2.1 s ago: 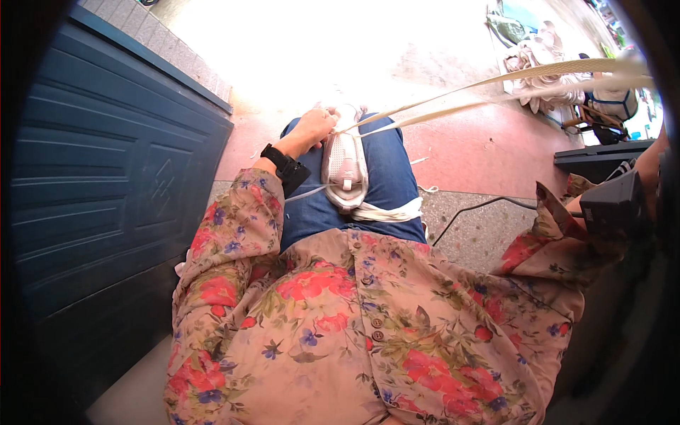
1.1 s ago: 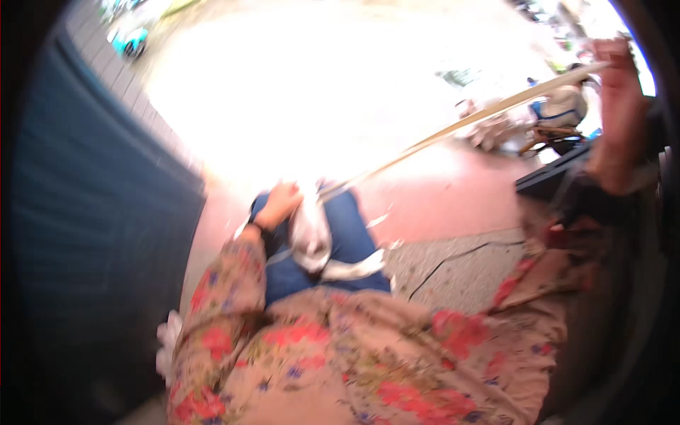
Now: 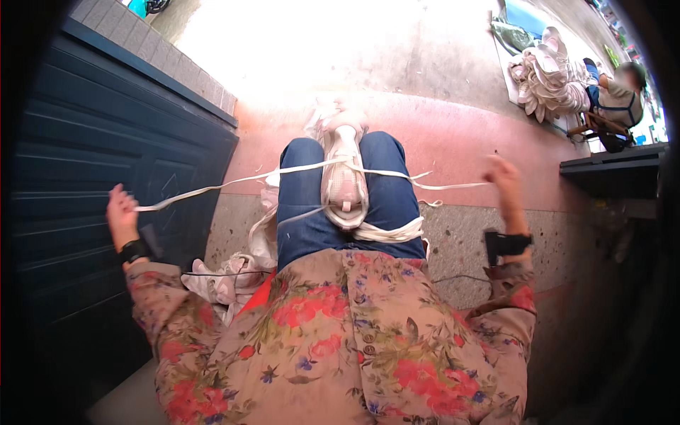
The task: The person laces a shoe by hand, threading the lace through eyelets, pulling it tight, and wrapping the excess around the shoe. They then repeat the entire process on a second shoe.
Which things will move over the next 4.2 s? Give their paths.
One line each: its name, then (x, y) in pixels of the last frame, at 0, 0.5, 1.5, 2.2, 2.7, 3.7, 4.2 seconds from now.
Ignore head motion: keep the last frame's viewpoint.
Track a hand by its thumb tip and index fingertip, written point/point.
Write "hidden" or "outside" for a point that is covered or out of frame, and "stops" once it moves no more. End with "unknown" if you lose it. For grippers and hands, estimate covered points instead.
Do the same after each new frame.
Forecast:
flat cream shoelace: (340, 161) (345, 160) (344, 159) (343, 159) (355, 159) (387, 154) (359, 161)
left hand: (117, 184)/(123, 180) (328, 161)/(329, 166) (325, 160)/(322, 162) (331, 171)/(325, 166) (350, 165)/(347, 160) (361, 150)/(359, 144) (331, 168)/(321, 160)
right hand: (490, 171)/(486, 162) (369, 163)/(370, 162) (361, 164)/(366, 162) (357, 172)/(364, 168) (364, 170)/(367, 169) (502, 132)/(495, 126) (422, 150)/(414, 154)

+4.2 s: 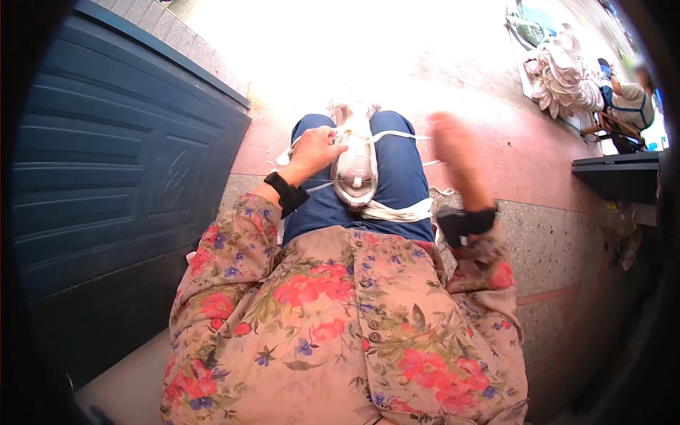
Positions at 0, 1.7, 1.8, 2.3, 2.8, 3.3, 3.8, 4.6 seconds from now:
flat cream shoelace: (372, 137) (361, 145) (375, 135) (470, 149) (355, 141) stops
left hand: (343, 145)/(333, 137) (337, 121)/(341, 114) (333, 111)/(337, 107) (391, 149)/(400, 141) (167, 136)/(163, 146) (334, 144)/(336, 142) (333, 143)/(331, 145) (344, 151)/(336, 145)
right hand: (438, 126)/(430, 130) (395, 170)/(395, 181) (505, 153)/(506, 174) unknown

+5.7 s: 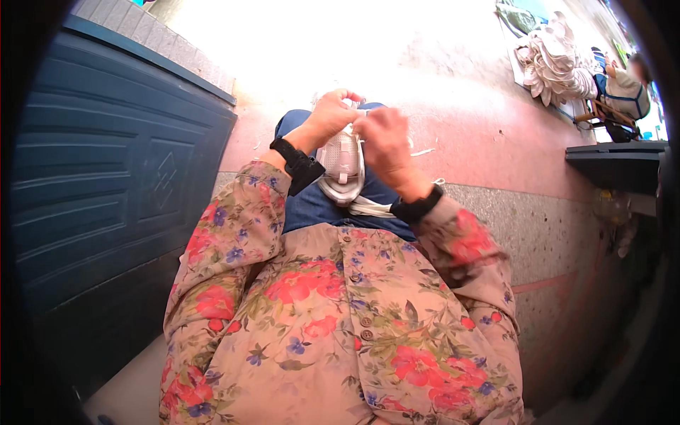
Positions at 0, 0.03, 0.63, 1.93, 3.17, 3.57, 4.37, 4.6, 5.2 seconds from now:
flat cream shoelace: (351, 126) (360, 133) (365, 140) (358, 146) (320, 134) (326, 134) (409, 156) (382, 154) (323, 138)
left hand: (365, 113)/(361, 103) (368, 115)/(365, 105) (328, 122)/(323, 120) (328, 125)/(316, 129) (302, 123)/(305, 135) (288, 124)/(295, 118) (343, 142)/(344, 139) (331, 127)/(333, 132) (201, 122)/(208, 120)
right hand: (370, 131)/(365, 130) (379, 124)/(374, 121) (480, 88)/(464, 85) (373, 191)/(390, 196) (335, 147)/(338, 147) (375, 144)/(368, 147) (590, 197)/(587, 194) (536, 130)/(525, 127) (364, 147)/(364, 144)

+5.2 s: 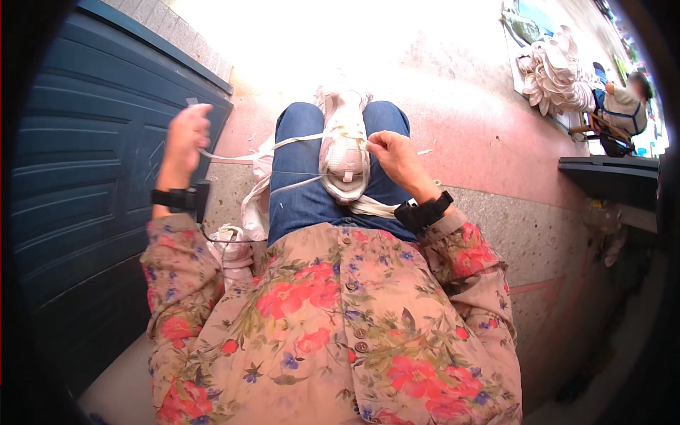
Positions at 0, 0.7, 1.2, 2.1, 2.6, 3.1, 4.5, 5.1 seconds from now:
flat cream shoelace: (329, 135) (345, 136) (347, 135) (350, 139) (352, 137) (347, 129) (342, 125) (344, 141)
left hand: (201, 110)/(208, 108) (342, 140)/(337, 148) (346, 140)/(344, 152) (338, 143)/(334, 143) (346, 143)/(341, 141) (357, 138)/(346, 142) (354, 131)/(354, 136) (160, 124)/(164, 122)
right hand: (370, 147)/(370, 143) (358, 143)/(358, 148) (359, 139)/(359, 131) (369, 135)/(362, 132) (364, 137)/(356, 137) (342, 105)/(336, 101) (364, 144)/(359, 134) (501, 196)/(496, 188)

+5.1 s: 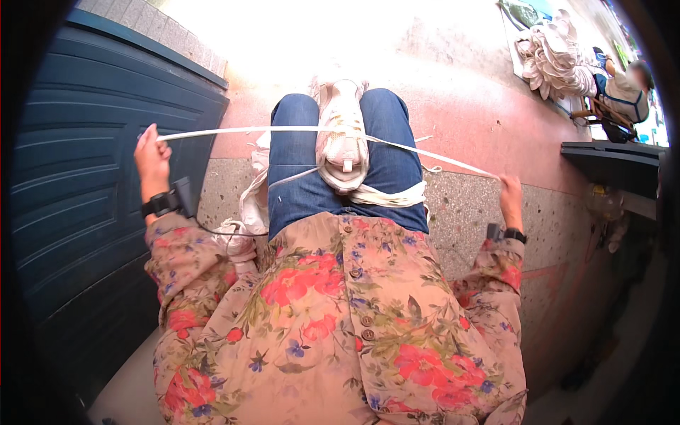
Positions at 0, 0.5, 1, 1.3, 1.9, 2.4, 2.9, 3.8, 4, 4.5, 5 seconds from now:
flat cream shoelace: (340, 131) (343, 129) (355, 129) (351, 131) (341, 123) (357, 128) (363, 127) (352, 121) (352, 120) (344, 125) (328, 126)
left hand: (155, 125)/(159, 123) (314, 116)/(309, 119) (340, 125)/(334, 123) (305, 144)/(307, 145) (328, 126)/(325, 125) (353, 129)/(349, 127) (357, 125)/(355, 120) (345, 132)/(345, 129) (348, 131)/(348, 129) (331, 126)/(326, 122) (273, 127)/(267, 124)
right hand: (502, 182)/(497, 173) (386, 129)/(380, 122) (358, 156)/(368, 159) (364, 143)/(367, 149) (365, 134)/(363, 130) (372, 131)/(372, 126) (369, 128)/(373, 126) (355, 120)/(353, 117) (352, 125)/(348, 123) (363, 127)/(358, 122) (359, 125)/(360, 120)

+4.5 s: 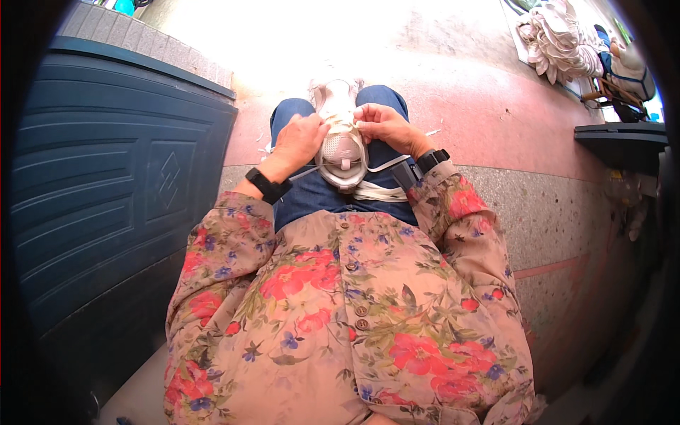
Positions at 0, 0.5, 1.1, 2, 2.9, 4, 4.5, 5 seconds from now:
flat cream shoelace: (340, 124) (323, 126) (340, 131) (329, 129) (337, 127) (339, 130) (380, 122) (351, 119)
left hand: (327, 127)/(322, 123) (271, 132)/(265, 130) (293, 138)/(287, 139) (175, 90)/(191, 84) (317, 138)/(322, 139) (326, 142)/(319, 143) (368, 115)/(371, 95) (360, 90)/(352, 77)
right hand: (358, 124)/(353, 121) (354, 123)/(355, 118) (374, 149)/(376, 138) (545, 131)/(542, 121) (368, 138)/(369, 137) (361, 141)/(368, 140) (364, 140)/(364, 135) (355, 142)/(352, 136)

